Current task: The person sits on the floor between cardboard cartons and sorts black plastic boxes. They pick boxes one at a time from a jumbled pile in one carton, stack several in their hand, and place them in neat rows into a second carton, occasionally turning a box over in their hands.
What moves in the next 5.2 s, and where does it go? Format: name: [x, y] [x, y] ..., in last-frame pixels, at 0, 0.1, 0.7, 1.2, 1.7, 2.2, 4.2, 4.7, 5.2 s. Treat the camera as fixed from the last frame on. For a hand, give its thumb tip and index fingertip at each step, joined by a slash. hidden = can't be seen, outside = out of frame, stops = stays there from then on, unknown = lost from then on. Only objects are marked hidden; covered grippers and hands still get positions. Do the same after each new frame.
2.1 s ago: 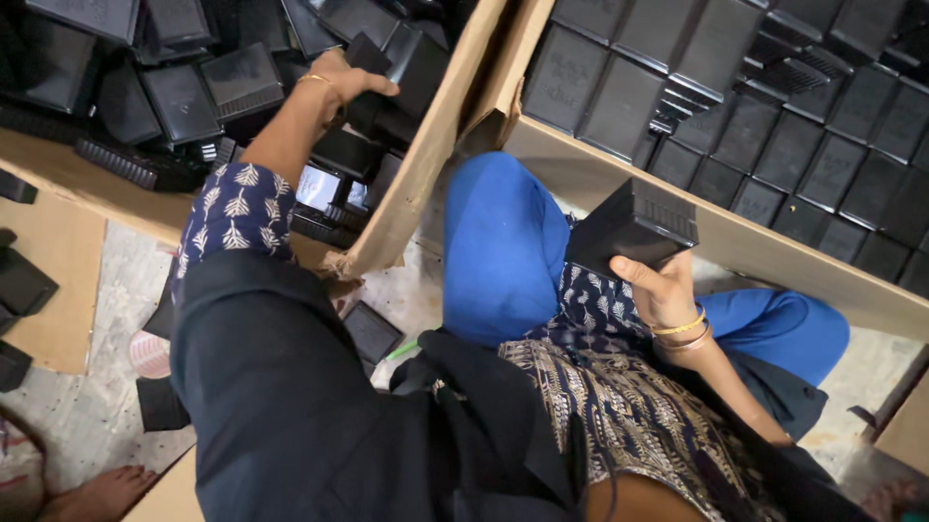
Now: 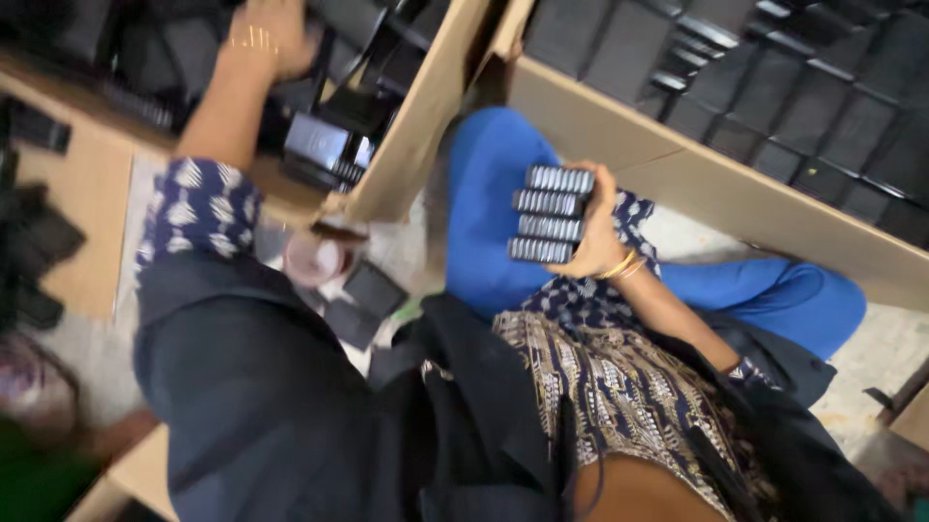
stack of black plastic boxes: [552, 215] [548, 223] [528, 243] [540, 236] [680, 114] [654, 113] [656, 82] stops
left hand: [309, 54]/outside [297, 86]/[298, 56] [513, 215]/[533, 175] [512, 206]/[540, 139] [698, 72]/[680, 41] [646, 98]/[660, 54] unknown
right hand: [562, 231]/[581, 159] [580, 197]/[560, 174] [520, 293]/[572, 195] [518, 293]/[590, 163] [710, 74]/[669, 81] [673, 67]/[641, 85] [657, 127]/[703, 92] stops

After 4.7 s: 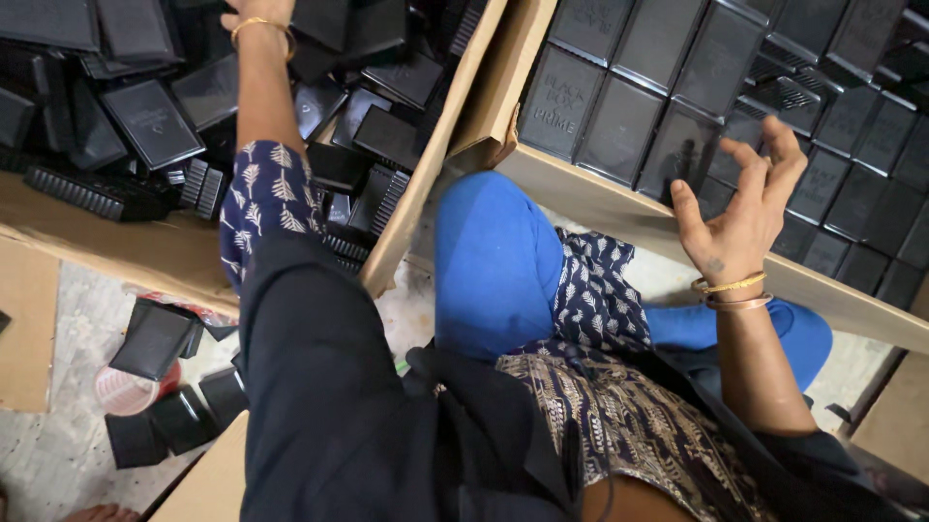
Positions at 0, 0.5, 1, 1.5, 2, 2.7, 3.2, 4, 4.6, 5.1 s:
stack of black plastic boxes: hidden [329, 51] [319, 52] [594, 195] [634, 252] [642, 253] [651, 257] [523, 269] [521, 293] [515, 311]
right hand: [680, 191]/[722, 154] [678, 190]/[724, 159] [689, 190]/[730, 161] [614, 195]/[596, 119] [649, 260]/[639, 188] [660, 264]/[652, 192] [664, 268]/[658, 201] [535, 337]/[551, 292] [510, 349]/[566, 231] [510, 351]/[550, 236]

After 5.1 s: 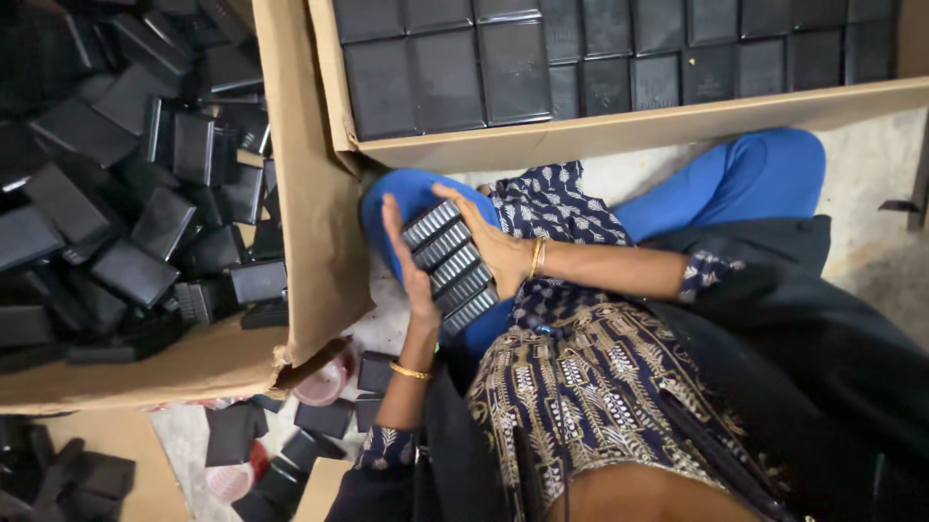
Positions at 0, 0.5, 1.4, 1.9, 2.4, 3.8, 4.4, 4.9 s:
stack of black plastic boxes: [450, 267] [651, 60] outside stops
stack of black plastic boxes: hidden hidden hidden hidden hidden [192, 91] [563, 126] [561, 145]
left hand: [417, 273]/[387, 199] [504, 241]/[440, 159] [97, 194]/[47, 182] [187, 253]/[62, 223] [234, 237]/[165, 199] [195, 83]/[191, 69] [263, 105]/[212, 145] [223, 101]/[151, 108]
right hand: [479, 302]/[449, 186] [670, 94]/[627, 38] [551, 63]/outside [535, 74]/outside [537, 73]/[560, 11] [492, 111]/[506, 4] [548, 157]/[541, 119] [550, 183]/[549, 155]

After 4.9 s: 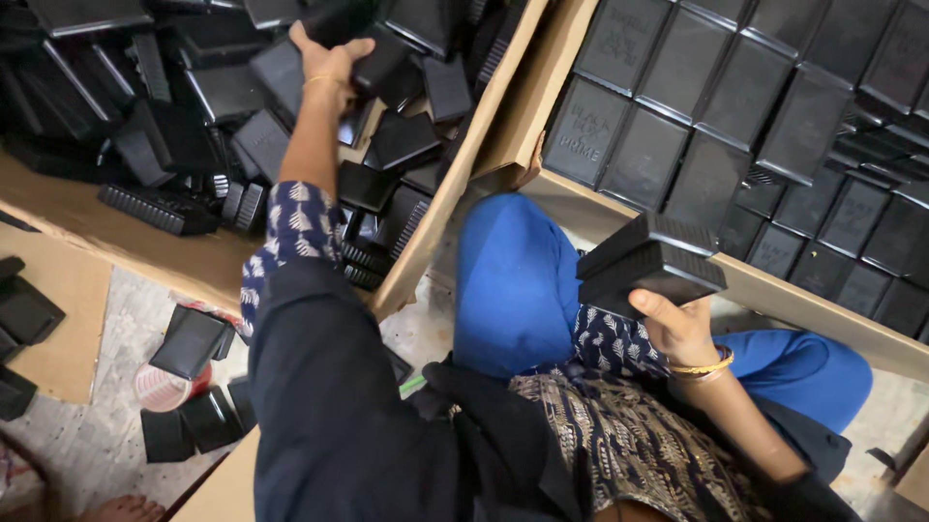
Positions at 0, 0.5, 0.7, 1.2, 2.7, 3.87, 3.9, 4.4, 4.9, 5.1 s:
stack of black plastic boxes: [650, 265] [649, 325] [662, 351] [611, 331] [844, 318] [802, 242] stops
bunch of black plastic boxes: [331, 32] [440, 79] [614, 258] [527, 223] hidden hidden hidden hidden hidden hidden
left hand: [377, 50]/[307, 15] [459, 68]/[446, 2] [535, 302]/[619, 265] [538, 257]/[485, 191] [830, 303]/[795, 176] [260, 46]/[227, 27] [253, 44]/[215, 30] [348, 161]/[293, 109] [381, 186]/[369, 115] [353, 156]/[353, 113]
right hand: [637, 300]/[649, 276] [623, 359]/[634, 286] [650, 403]/[624, 326] [588, 374]/[609, 300] [831, 311]/[789, 261] unknown

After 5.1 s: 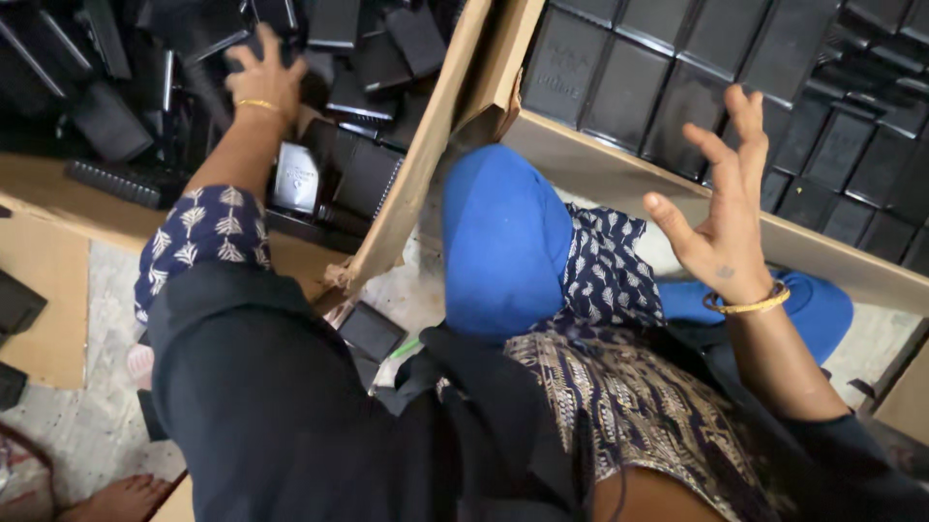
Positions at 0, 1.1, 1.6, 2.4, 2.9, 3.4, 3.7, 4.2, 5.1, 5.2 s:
stack of black plastic boxes: hidden hidden [615, 122] [616, 195] [634, 199] [626, 202] [638, 204] [643, 208] [650, 213] [643, 214]
right hand: [647, 198]/[688, 134] [602, 220]/[610, 130] [654, 156]/[631, 82] [644, 210]/[615, 183] [654, 217]/[628, 181] [648, 220]/[624, 183] [658, 222]/[634, 186] [661, 226]/[639, 187] stops

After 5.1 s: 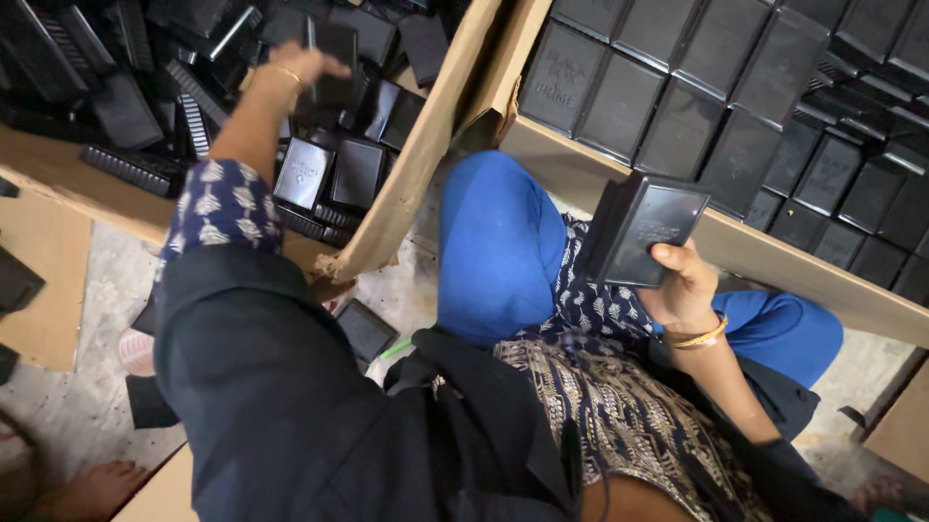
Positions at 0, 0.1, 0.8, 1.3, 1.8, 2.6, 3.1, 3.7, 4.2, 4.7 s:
stack of black plastic boxes: [646, 231] [639, 232] [631, 268] [530, 251] [527, 248] [606, 282] [774, 181] [851, 142] stops
left hand: [354, 77]/[320, 60] [369, 93]/[315, 53] [412, 58]/outside [516, 290]/[511, 180] [509, 204]/[506, 156] [527, 283]/[519, 198] [527, 258]/[528, 222] [345, 130]/[317, 82] [323, 183]/[305, 125] [345, 183]/[320, 107]
right hand: [661, 249]/[645, 209] [655, 250]/[641, 209] [592, 291]/[621, 225] [512, 294]/[571, 210] [499, 298]/[563, 195] [594, 309]/[638, 220] [720, 185]/[718, 163] [823, 190]/[896, 172] [706, 241]/[789, 210] [696, 244]/[773, 214]

